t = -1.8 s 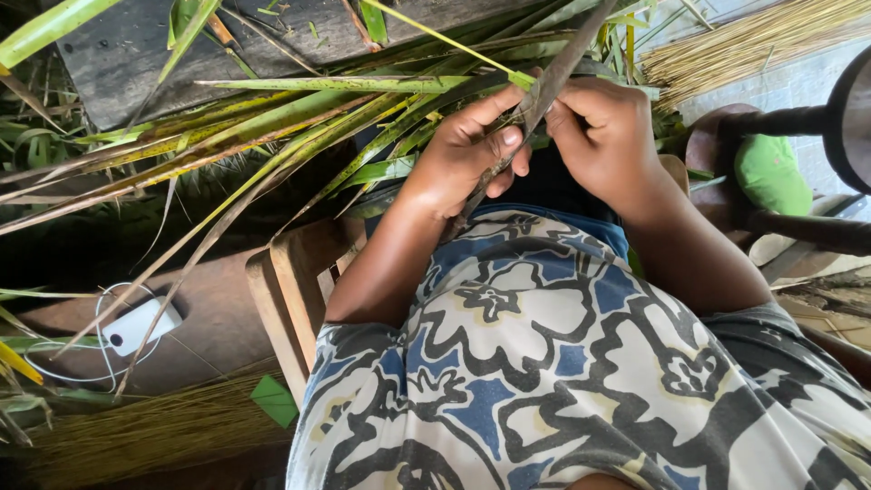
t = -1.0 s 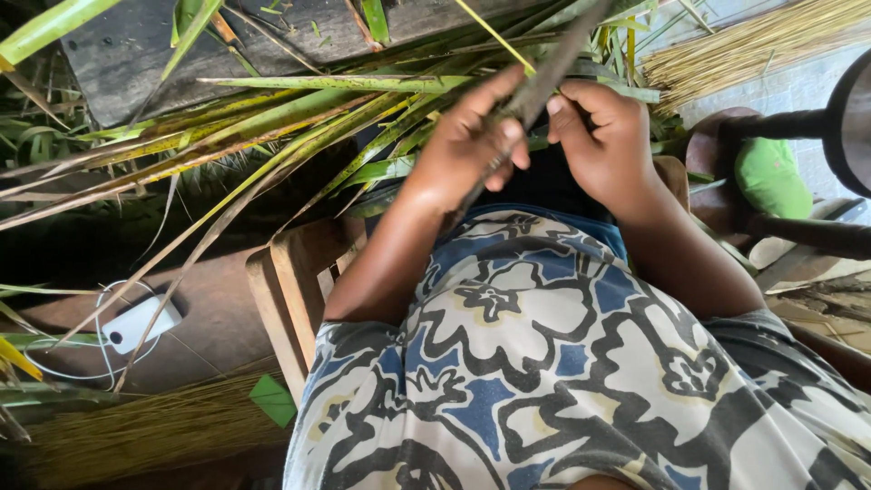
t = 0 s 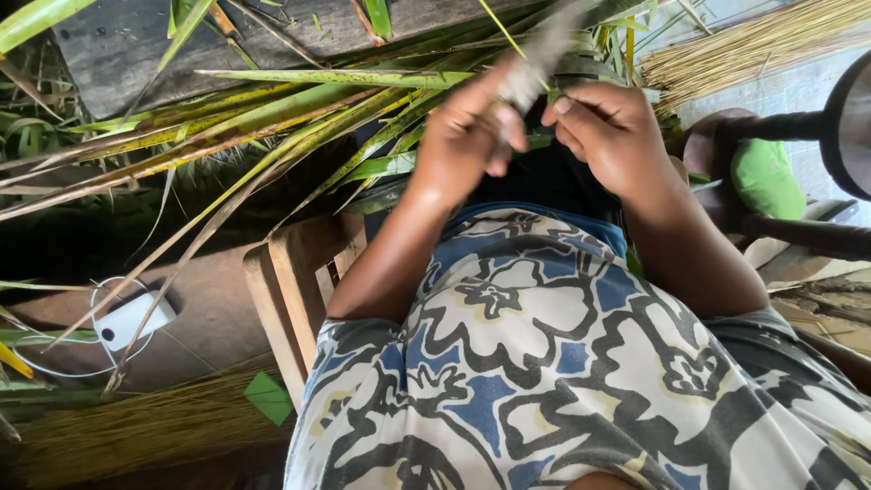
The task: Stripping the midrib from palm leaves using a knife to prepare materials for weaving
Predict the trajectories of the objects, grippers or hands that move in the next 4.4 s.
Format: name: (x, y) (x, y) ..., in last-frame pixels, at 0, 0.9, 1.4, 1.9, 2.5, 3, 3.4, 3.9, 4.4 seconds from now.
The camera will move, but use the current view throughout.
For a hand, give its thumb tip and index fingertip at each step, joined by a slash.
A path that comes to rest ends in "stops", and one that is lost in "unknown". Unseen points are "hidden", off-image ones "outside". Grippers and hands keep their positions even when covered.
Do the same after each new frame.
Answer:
metal knife: (524, 82) (553, 110) (494, 66) (552, 116) (552, 115) (557, 126) (544, 119) (555, 124) (569, 148)
thin yellow-green palm midrib: (514, 44) (482, 41) (527, 50) (451, 10) (398, 5) (490, 19) (506, 18) (457, 17) (515, 63)
left hand: (492, 123)/(512, 59) (535, 139)/(541, 78) (496, 93)/(480, 34) (531, 150)/(543, 78) (528, 152)/(546, 92) (521, 154)/(541, 104) (529, 146)/(539, 75) (531, 153)/(550, 92) (530, 171)/(559, 125)
right hand: (557, 106)/(545, 123) (556, 96)/(556, 100) (563, 97)/(549, 118) (554, 103)/(539, 124) (552, 111)/(545, 133) (567, 129)/(560, 147) (559, 122)/(553, 142) (560, 116)/(549, 136) (573, 137)/(579, 170)

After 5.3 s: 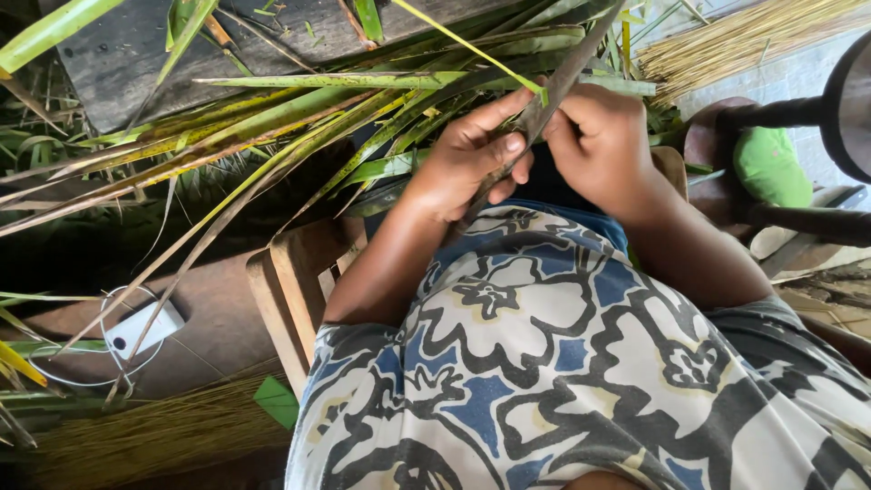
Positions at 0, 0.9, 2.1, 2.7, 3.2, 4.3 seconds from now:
metal knife: (540, 109) (504, 90) (536, 117) (503, 91) (541, 140) (510, 158)
thin yellow-green palm midrib: (468, 46) (503, 48) (451, 47) (474, 49) (505, 63) (454, 90)
left hand: (521, 143)/(530, 90) (492, 123)/(487, 62) (521, 145)/(531, 91) (491, 131)/(489, 58) (517, 164)/(541, 110) (481, 173)/(511, 138)
right hand: (542, 106)/(541, 118) (546, 110)/(533, 123) (556, 104)/(547, 115) (538, 106)/(534, 118) (559, 131)/(549, 142) (524, 144)/(525, 178)

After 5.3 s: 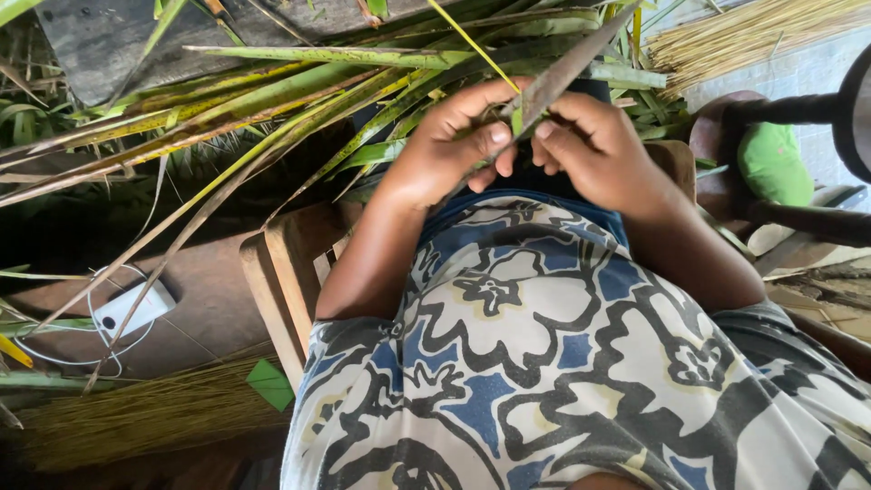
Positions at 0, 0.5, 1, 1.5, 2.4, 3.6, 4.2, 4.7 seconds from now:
metal knife: (533, 103) (550, 134) (571, 172) (570, 151) (572, 183) (565, 170) (545, 117) (570, 159)
thin yellow-green palm midrib: (476, 48) (431, 4) outside outside outside outside outside outside
left hand: (509, 132)/(530, 87) (516, 165)/(542, 109) (530, 184)/(571, 138) (536, 166)/(568, 123) (535, 193)/(577, 156) (523, 186)/(560, 146) (519, 141)/(536, 95) (524, 179)/(561, 135)
right hand: (537, 129)/(523, 128) (554, 125)/(554, 150) (584, 152)/(585, 172) (576, 151)/(553, 151) (589, 166)/(606, 193) (573, 159)/(577, 179) (563, 111)/(547, 117) (575, 140)/(581, 158)

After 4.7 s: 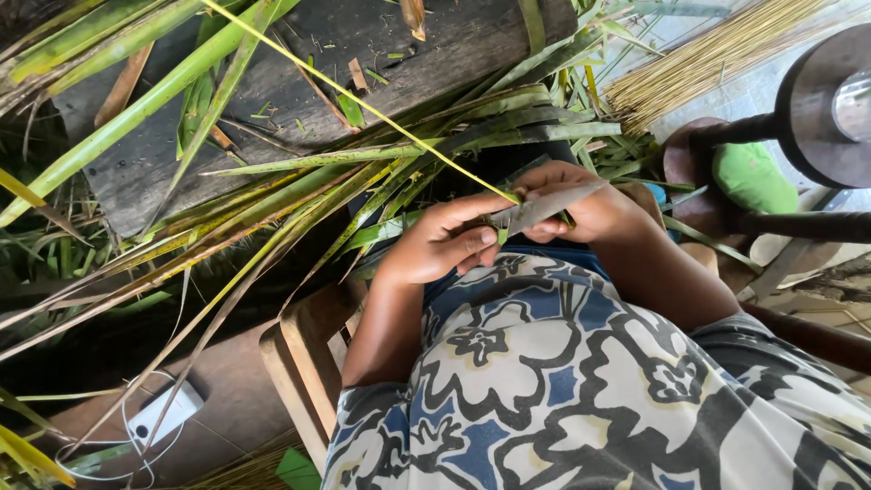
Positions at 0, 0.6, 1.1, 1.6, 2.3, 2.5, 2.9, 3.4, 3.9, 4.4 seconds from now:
metal knife: (524, 215) (513, 192) (504, 191) (511, 198) (495, 191) (492, 182) (491, 198) (485, 216) (492, 178) (470, 175)
thin yellow-green palm midrib: (362, 103) (390, 102) (425, 116) (346, 88) (336, 109) (377, 109) (386, 119) (385, 134) (420, 124) (399, 131)
left hand: (490, 237)/(510, 198) (479, 222)/(496, 183) (476, 217)/(490, 175) (483, 224)/(500, 183) (470, 214)/(478, 179) (470, 212)/(477, 170) (465, 228)/(486, 185) (460, 236)/(481, 201) (473, 207)/(475, 167) (459, 204)/(448, 144)
right hand: (527, 198)/(536, 212) (508, 215)/(504, 192) (502, 197)/(502, 210) (510, 190)/(520, 199) (493, 189)/(478, 187) (498, 188)/(498, 200) (488, 189)/(505, 211) (496, 200)/(528, 209) (495, 177)/(499, 198) (483, 172)/(481, 182)

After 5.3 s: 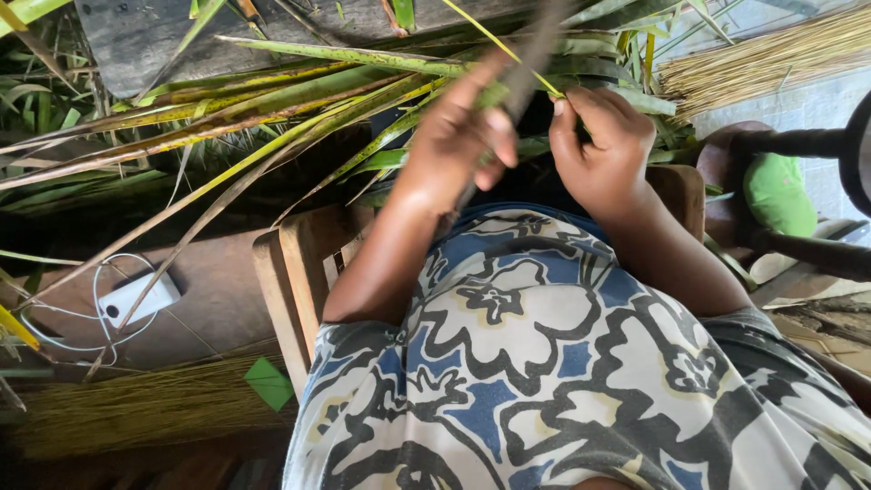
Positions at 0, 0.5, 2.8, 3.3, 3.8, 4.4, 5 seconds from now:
metal knife: (519, 93) (514, 89) (265, 79) (565, 103) (567, 130) (568, 170) (560, 145)
thin yellow-green palm midrib: (501, 46) (491, 56) hidden (483, 33) (481, 47) (476, 73) (456, 67)
left hand: (506, 116)/(504, 57) (500, 115)/(511, 66) (230, 37)/(214, 15) (544, 129)/(564, 77) (538, 158)/(570, 100) (525, 187)/(569, 148) (535, 167)/(558, 119)
right hand: (566, 98)/(558, 105) (576, 122)/(566, 124) (863, 82)/(846, 86) (573, 120)/(564, 95) (584, 120)/(560, 110) (599, 142)/(582, 168) (564, 144)/(553, 156)

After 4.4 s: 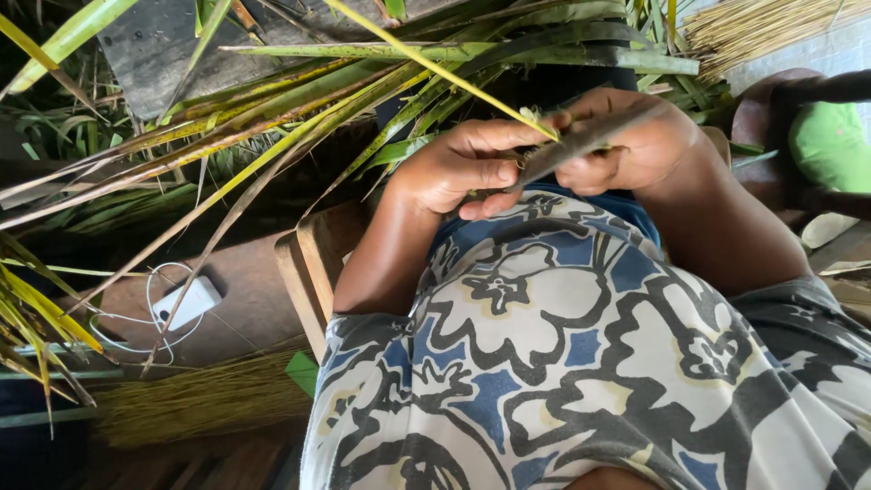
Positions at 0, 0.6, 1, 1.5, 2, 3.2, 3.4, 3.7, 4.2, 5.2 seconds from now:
metal knife: (553, 157) (544, 131) (480, 81) (534, 108) (536, 115) (522, 93) (501, 85) (407, 92) (324, 88) (503, 86)
thin yellow-green palm midrib: (442, 71) (431, 63) (468, 56) (456, 45) (429, 54) (465, 57) (472, 60) (524, 63) (566, 82) (672, 127)
left hand: (510, 179)/(552, 134) (519, 157)/(542, 104) (480, 104)/(480, 62) (516, 142)/(530, 87) (519, 149)/(538, 99) (512, 130)/(525, 76) (490, 122)/(495, 79) (406, 90)/(399, 46) (318, 77)/(299, 42) (514, 138)/(493, 100)
right hand: (577, 126)/(559, 155) (549, 130)/(540, 143) (545, 119)/(541, 146) (541, 91)/(547, 78) (559, 88)/(550, 91) (565, 112)/(572, 127) (592, 124)/(596, 126) (693, 116)/(681, 123) (812, 9)/(801, 25) (524, 125)/(552, 117)

